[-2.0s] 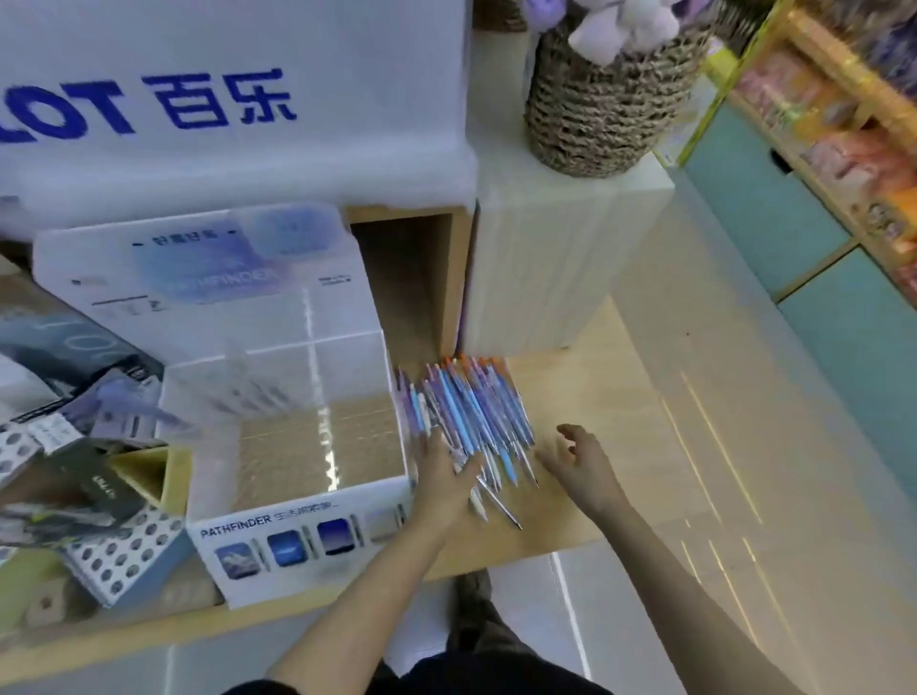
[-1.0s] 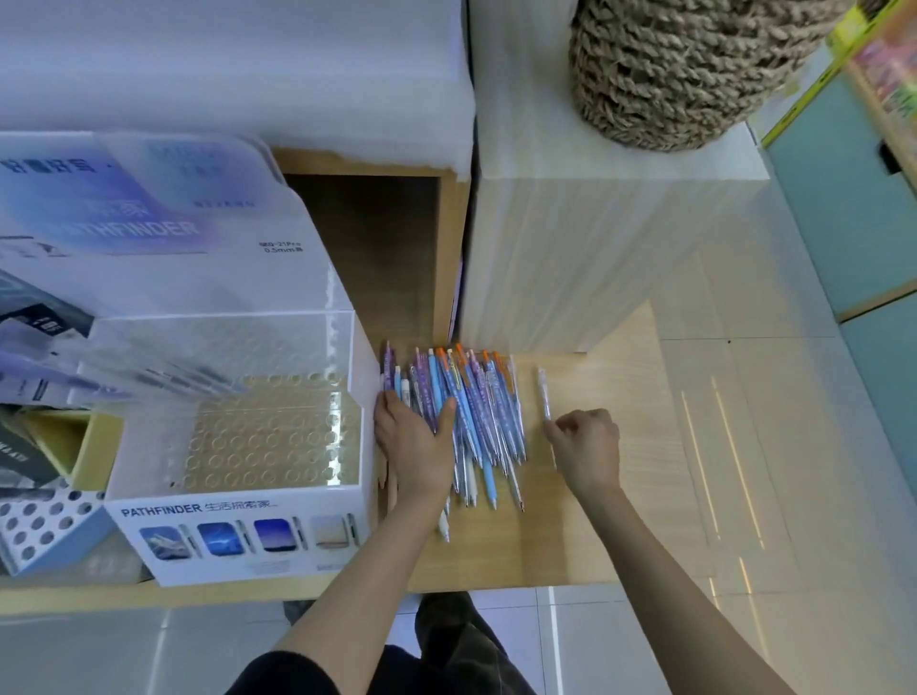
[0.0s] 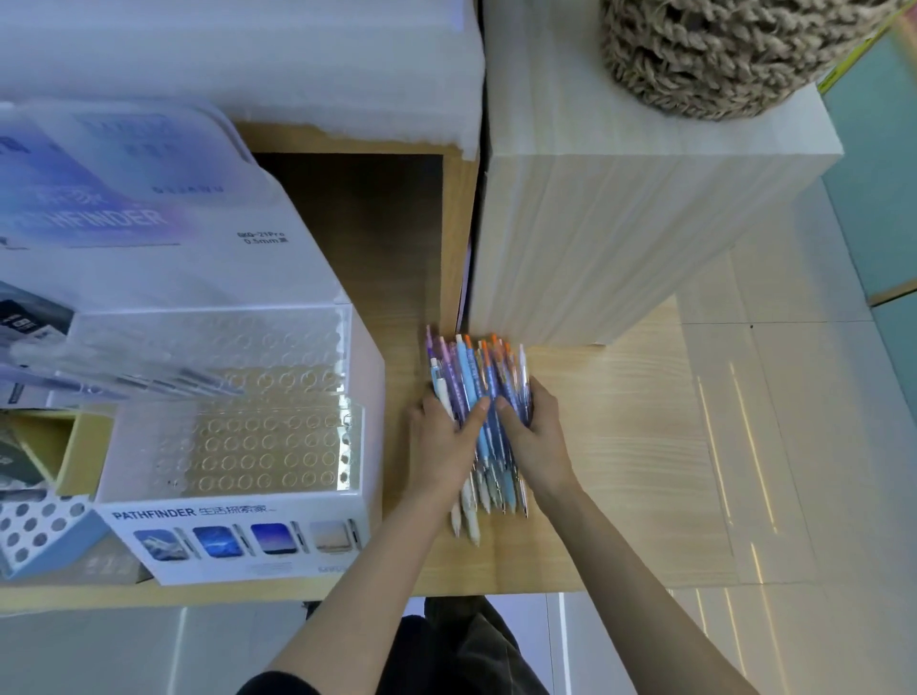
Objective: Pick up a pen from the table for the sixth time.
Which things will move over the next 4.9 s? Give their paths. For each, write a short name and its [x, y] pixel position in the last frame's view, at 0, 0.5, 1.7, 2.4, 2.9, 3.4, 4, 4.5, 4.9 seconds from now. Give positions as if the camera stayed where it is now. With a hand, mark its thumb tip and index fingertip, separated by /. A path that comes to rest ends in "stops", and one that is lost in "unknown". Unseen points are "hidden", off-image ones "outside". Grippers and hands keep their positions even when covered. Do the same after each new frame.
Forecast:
bunch of mostly white pens: [450, 423] [436, 429] [414, 377] [419, 394] [422, 407] [432, 417] [416, 404] [347, 489] [280, 528]
blue pens with orange tops: [499, 384] [507, 390] [501, 414] [497, 472] [545, 505] [515, 483] [504, 487] [477, 532] [467, 516]
cream white pen: [470, 509] [457, 518] [466, 505] [468, 566] [468, 566] [468, 566] [468, 566] [468, 563] [426, 519]
purple pen with pink top: hidden hidden hidden hidden hidden hidden hidden [365, 424] [301, 466]
purple pen with pink top: hidden hidden hidden hidden hidden hidden hidden [346, 406] [285, 449]
left hand: [487, 394]/[463, 389] [461, 392]/[434, 382] [428, 348]/[427, 349] [436, 359]/[432, 356] [438, 358]/[431, 355] [458, 376]/[445, 369] [444, 384]/[433, 374] [385, 469]/[377, 475] [339, 498]/[324, 497]
right hand: [496, 396]/[493, 375] [506, 400]/[506, 393] [465, 424]/[473, 425] [471, 501]/[488, 510] [510, 465]/[505, 480] [479, 453]/[468, 457] [461, 464]/[452, 466] [464, 559]/[488, 568] [424, 514]/[441, 531]

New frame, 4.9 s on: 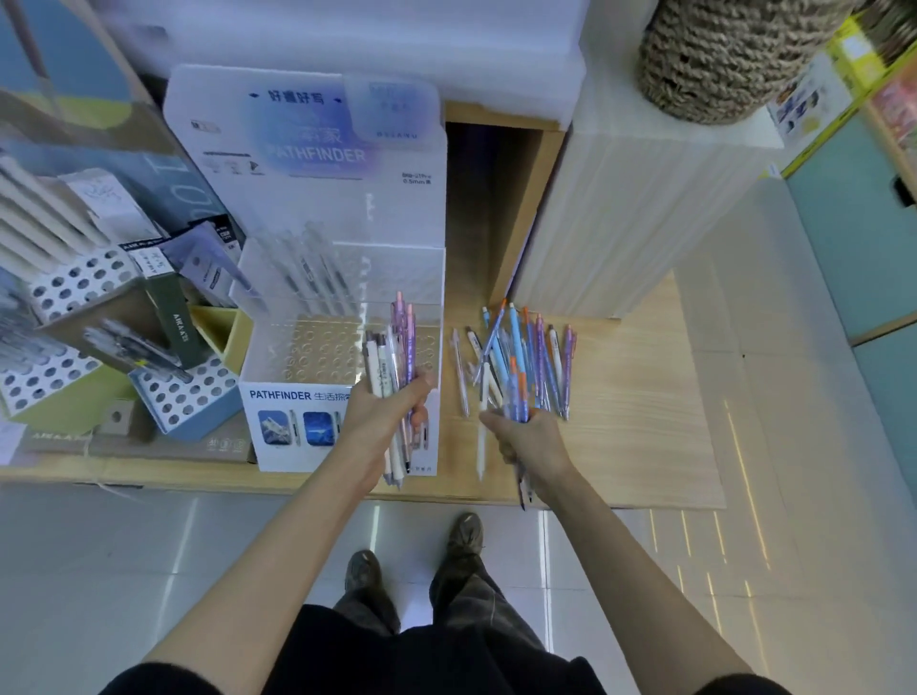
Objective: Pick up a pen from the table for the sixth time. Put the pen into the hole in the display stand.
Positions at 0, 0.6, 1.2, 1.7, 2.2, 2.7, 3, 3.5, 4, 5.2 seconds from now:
bunch of mostly white pens: [391, 394] [186, 380] outside outside outside outside outside outside outside outside
blue pens with orange tops: [519, 416] [303, 347] [50, 247] outside outside outside outside outside outside outside
cream white pen: [483, 423] [246, 340] outside outside outside outside outside outside outside hidden
purple pen with pink top: [410, 351] [208, 332] outside outside outside outside outside outside outside outside
purple pen with pink top: [400, 337] [191, 312] outside outside outside outside outside outside outside outside
left hand: [434, 378]/[424, 376] [244, 369]/[233, 371] outside outside outside outside outside outside outside outside
right hand: [483, 416]/[497, 426] [239, 336]/[258, 341] outside/[30, 259] outside outside outside outside outside outside outside

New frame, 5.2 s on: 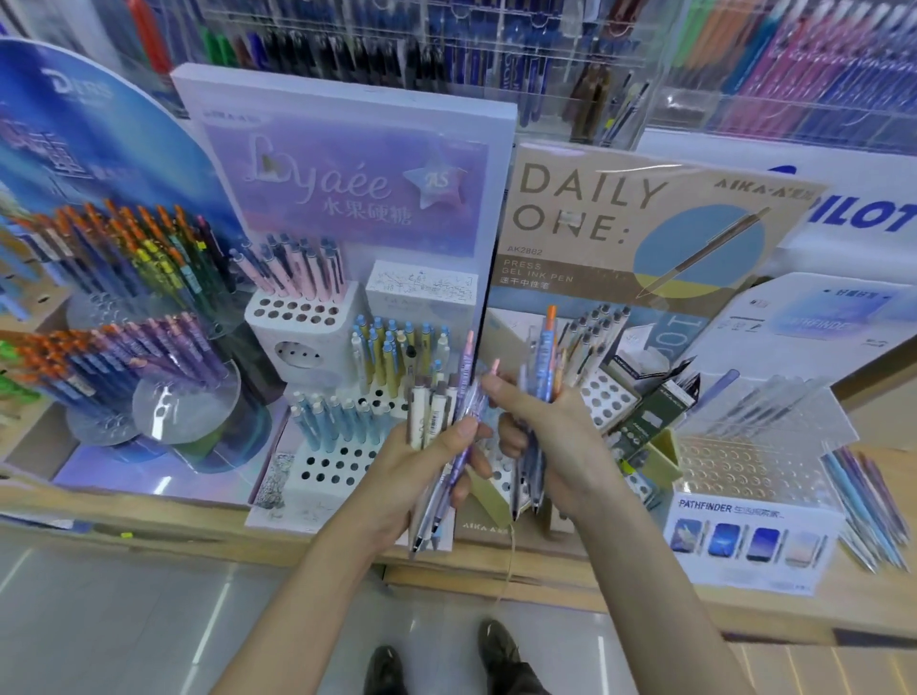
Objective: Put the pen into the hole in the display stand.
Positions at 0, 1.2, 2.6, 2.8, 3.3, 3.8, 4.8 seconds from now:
bunch of mostly white pens: [434, 451] [72, 432] [12, 378] [2, 375] outside [1, 379] outside
blue pens with orange tops: [539, 401] [259, 353] [153, 351] [158, 344] [189, 344] [180, 352] [115, 357]
purple pen with pink top: [470, 423] [191, 386] [122, 358] [133, 361] [147, 366] [149, 362] hidden
purple pen with pink top: [464, 375] [58, 374] [22, 320] [14, 316] [11, 312] [20, 318] [51, 371]
left hand: [475, 418]/[493, 433] [110, 400]/[127, 407] [53, 358]/[42, 366] [46, 355]/[29, 362] [47, 356]/[24, 366] [40, 358]/[37, 372] [4, 402]/[72, 403]
right hand: [481, 382]/[490, 390] [225, 358]/[207, 377] [159, 349]/[113, 351] [154, 344]/[134, 338] [144, 346]/[164, 363] [148, 358]/[159, 382] [79, 338]/[90, 343]

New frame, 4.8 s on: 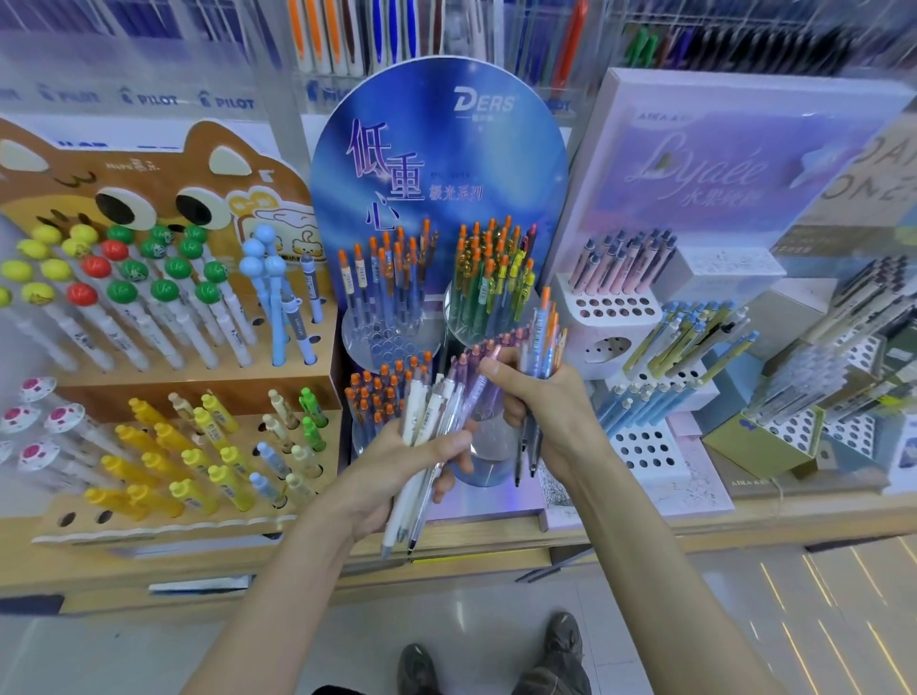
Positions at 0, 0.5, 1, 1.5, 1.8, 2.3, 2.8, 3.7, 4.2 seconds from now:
bunch of mostly white pens: [421, 451] [398, 447] [397, 446] [398, 446] [392, 446] [395, 440] [407, 457] [428, 502] [514, 475]
blue pens with orange tops: [537, 375] [606, 338] [561, 355] [537, 357] [532, 361] [534, 363] [519, 418] [523, 426] [719, 381]
purple pen with pink top: [470, 401] [522, 363] [505, 380] [490, 388] [484, 386] [482, 380] [484, 376] hidden hidden
light blue pen: hidden hidden hidden hidden hidden hidden [413, 516] [444, 494] [611, 396]
left hand: [469, 438]/[476, 432] [438, 415]/[439, 422] [436, 414]/[433, 415] [439, 415]/[433, 417] [434, 416]/[425, 421] [426, 405]/[428, 413] [450, 434]/[453, 430] [494, 504]/[485, 478] [567, 466]/[547, 471]
right hand: [482, 364]/[496, 366] [550, 330]/[550, 328] [511, 363]/[515, 353] [487, 368]/[497, 366] [487, 365]/[491, 361] [485, 365]/[486, 358] [466, 401]/[469, 405] [465, 443]/[471, 443] [666, 363]/[671, 370]

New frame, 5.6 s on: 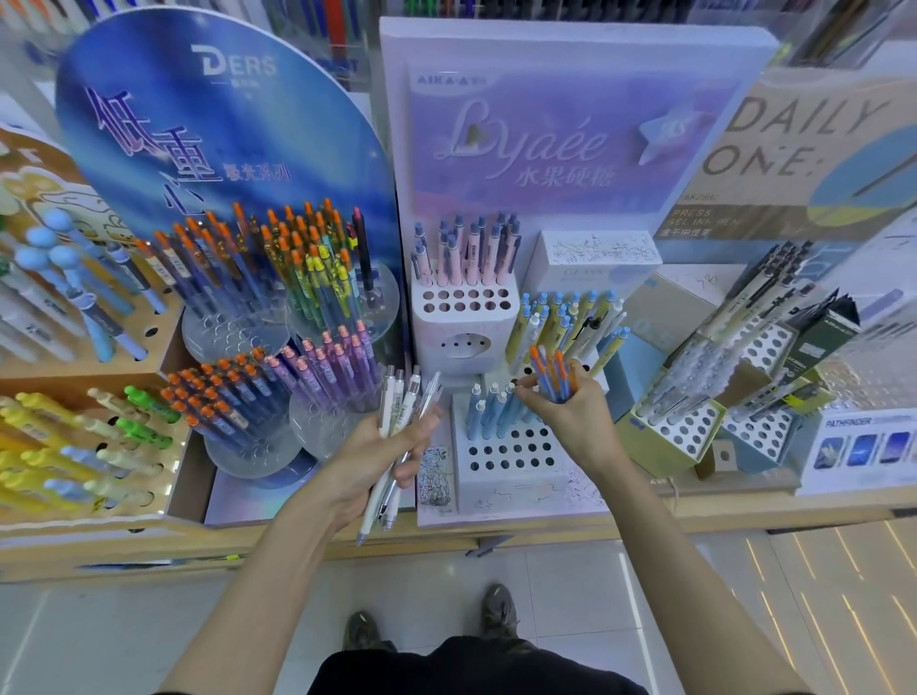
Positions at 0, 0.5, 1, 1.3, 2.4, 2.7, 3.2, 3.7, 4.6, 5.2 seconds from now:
bunch of mostly white pens: [397, 441] [398, 430] [383, 417] [343, 421] [312, 403] [259, 419] [136, 442] [67, 466] [90, 463] [61, 473]
blue pens with orange tops: [552, 377] [554, 382] [470, 383] [419, 374] [379, 368] [344, 382] [291, 377] [275, 402] [308, 387] [293, 409]
left hand: [439, 423]/[442, 416] [446, 423]/[445, 408] [448, 411]/[427, 407] [396, 419]/[373, 423] [346, 389]/[358, 369] [293, 396]/[306, 373] [165, 423]/[186, 425] [73, 436]/[129, 411] [119, 438]/[152, 452] [105, 439]/[113, 466]
right hand: [518, 388]/[526, 380] [516, 388]/[528, 367] [441, 332]/[408, 334] [385, 328]/[338, 340] [354, 323]/[337, 309] [314, 340]/[303, 332] [260, 341]/[248, 341] [239, 386]/[236, 401] [270, 399]/[296, 415] [265, 413]/[279, 432]

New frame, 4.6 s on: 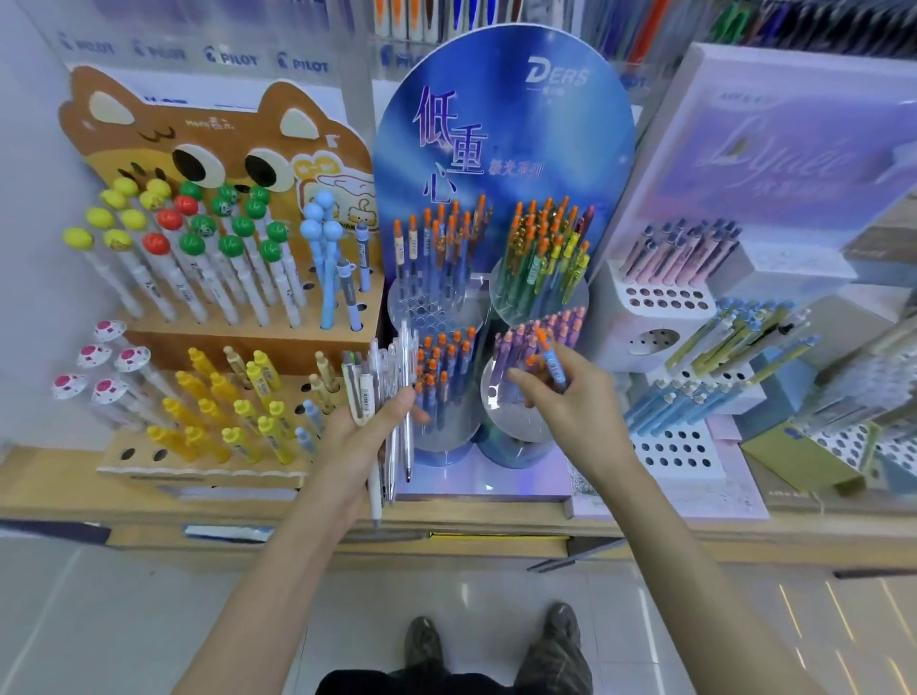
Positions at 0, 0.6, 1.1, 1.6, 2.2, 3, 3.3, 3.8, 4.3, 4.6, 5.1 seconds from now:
bunch of mostly white pens: [381, 408] [344, 417] [351, 430] [346, 435] [339, 431] [332, 439] [335, 439] [343, 435] [357, 425] [360, 421] [369, 423]
blue pens with orange tops: [550, 361] [513, 384] [502, 399] [462, 382] [474, 407] [462, 401] [454, 403] [448, 419] [447, 405] stops
left hand: [410, 388]/[425, 405] [374, 392]/[389, 415] [381, 404]/[389, 428] [373, 406]/[383, 432] [365, 406]/[374, 426] [359, 412]/[371, 439] [361, 412]/[372, 438] [368, 406]/[378, 432] [383, 400]/[393, 416] [389, 398]/[398, 418] [393, 397]/[402, 417]
right hand: [513, 369]/[531, 386] [487, 385]/[494, 405] [480, 403]/[484, 414] [442, 397]/[467, 404] [473, 409]/[469, 409] [476, 393]/[467, 388] [465, 398]/[460, 396] [456, 415]/[459, 427] [479, 387]/[464, 364] [455, 383]/[450, 377] [451, 396]/[460, 385]

